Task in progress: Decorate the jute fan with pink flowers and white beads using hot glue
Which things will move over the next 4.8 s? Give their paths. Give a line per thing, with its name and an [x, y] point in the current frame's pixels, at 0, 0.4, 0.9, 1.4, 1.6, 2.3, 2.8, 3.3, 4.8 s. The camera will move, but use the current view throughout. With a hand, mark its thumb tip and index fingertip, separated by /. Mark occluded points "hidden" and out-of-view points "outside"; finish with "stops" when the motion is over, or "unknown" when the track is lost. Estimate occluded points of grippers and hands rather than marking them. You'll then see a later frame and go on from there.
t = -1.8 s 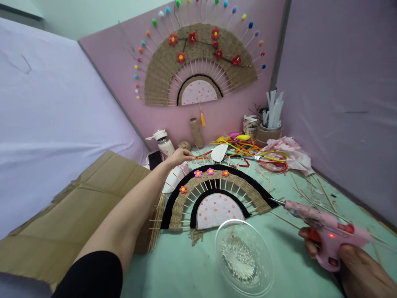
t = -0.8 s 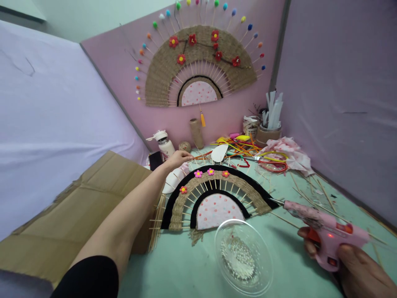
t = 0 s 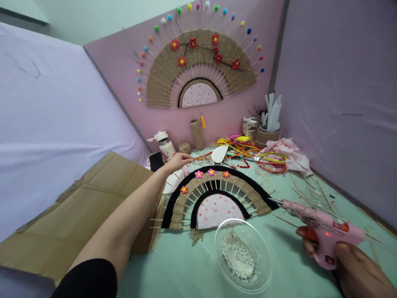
pink hot glue gun: [326, 230] [326, 230] [325, 229] [328, 228] [330, 229] [334, 235] [333, 233] [331, 233] [319, 202]
left hand: [196, 161]/[195, 160] [196, 161]/[195, 160] [191, 155]/[191, 151] [239, 274]/outside [232, 268]/[234, 290] [236, 264]/[247, 277] unknown
right hand: [324, 239]/[316, 248] [322, 240]/[320, 250] [324, 240]/[318, 248] [337, 239]/[304, 232] [340, 242]/[307, 233] [347, 248]/[312, 237] [342, 248]/[311, 235] [339, 245]/[310, 233] [330, 215]/[300, 198]

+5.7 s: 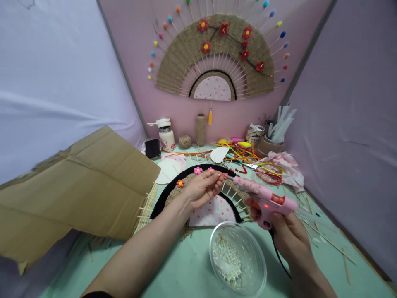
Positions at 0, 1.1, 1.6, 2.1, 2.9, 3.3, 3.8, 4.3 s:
pink hot glue gun: [267, 199] [260, 201] [260, 201] [260, 201] [274, 201] [275, 203] stops
small white bead: [221, 175] [220, 176] [221, 176] [221, 176] [211, 168] [183, 149] [188, 153] [190, 154]
left hand: [221, 174]/[220, 174] [222, 175]/[219, 176] [222, 175]/[219, 176] [223, 175]/[220, 177] [210, 165]/[208, 167] [187, 150]/[182, 150] [193, 156]/[189, 155] [194, 157]/[190, 156]
right hand: [272, 212]/[250, 202] [265, 212]/[249, 209] [264, 212]/[248, 208] [265, 211]/[250, 210] [277, 212]/[255, 206] [280, 217]/[258, 209] stops

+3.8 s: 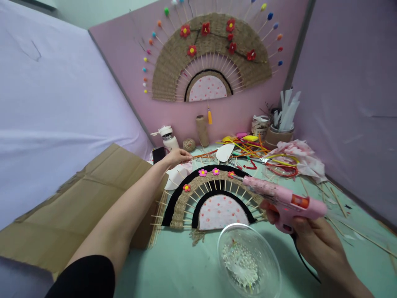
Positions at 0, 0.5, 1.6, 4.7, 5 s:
left hand: [196, 159]/[192, 158] [198, 160]/[194, 159] [198, 161]/[193, 160] [235, 267]/[240, 272] [238, 263]/[236, 273]
right hand: [294, 215]/[267, 209] [293, 217]/[267, 211] [293, 218]/[266, 210] [300, 214]/[275, 206] [298, 214]/[273, 207]

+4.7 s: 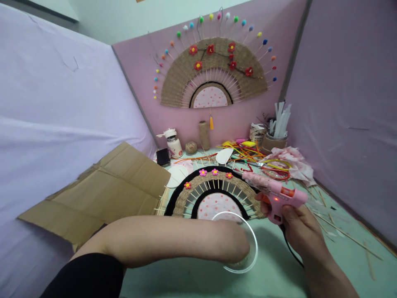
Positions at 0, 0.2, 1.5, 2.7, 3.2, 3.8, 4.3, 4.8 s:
pink hot glue gun: [276, 193] [275, 193] [274, 196] [267, 199] [266, 198] [265, 198] [263, 198] [262, 197]
left hand: [228, 256]/[231, 258] [230, 250]/[228, 256] [221, 175]/[220, 170] [223, 174]/[222, 173] [223, 173]/[220, 173] [222, 173]/[222, 172] [224, 174]/[224, 176] [224, 174]/[223, 176]
right hand: [281, 204]/[263, 200] [280, 204]/[261, 200] [280, 205]/[258, 202] [269, 208]/[253, 201] [268, 206]/[253, 199] [268, 205]/[253, 200] [267, 206]/[256, 204] [265, 207]/[255, 203]

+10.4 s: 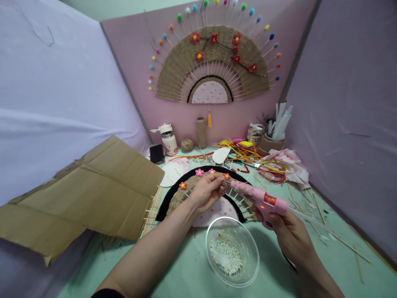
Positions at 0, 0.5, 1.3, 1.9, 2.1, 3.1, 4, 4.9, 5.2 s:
pink hot glue gun: [262, 199] [262, 199] [268, 200] [259, 189] [256, 188] [252, 194] stops
small white bead: [223, 178] [223, 178] [222, 175] [215, 170] [217, 166] [215, 169] stops
left hand: [225, 177]/[223, 179] [225, 176]/[223, 178] [224, 175]/[222, 178] [216, 170]/[215, 172] [218, 166]/[217, 168] [216, 169]/[215, 170] stops
right hand: [267, 211]/[254, 209] [267, 211]/[255, 210] [268, 211]/[256, 205] [253, 195]/[246, 188] [253, 197]/[246, 193] [248, 202]/[242, 196] stops

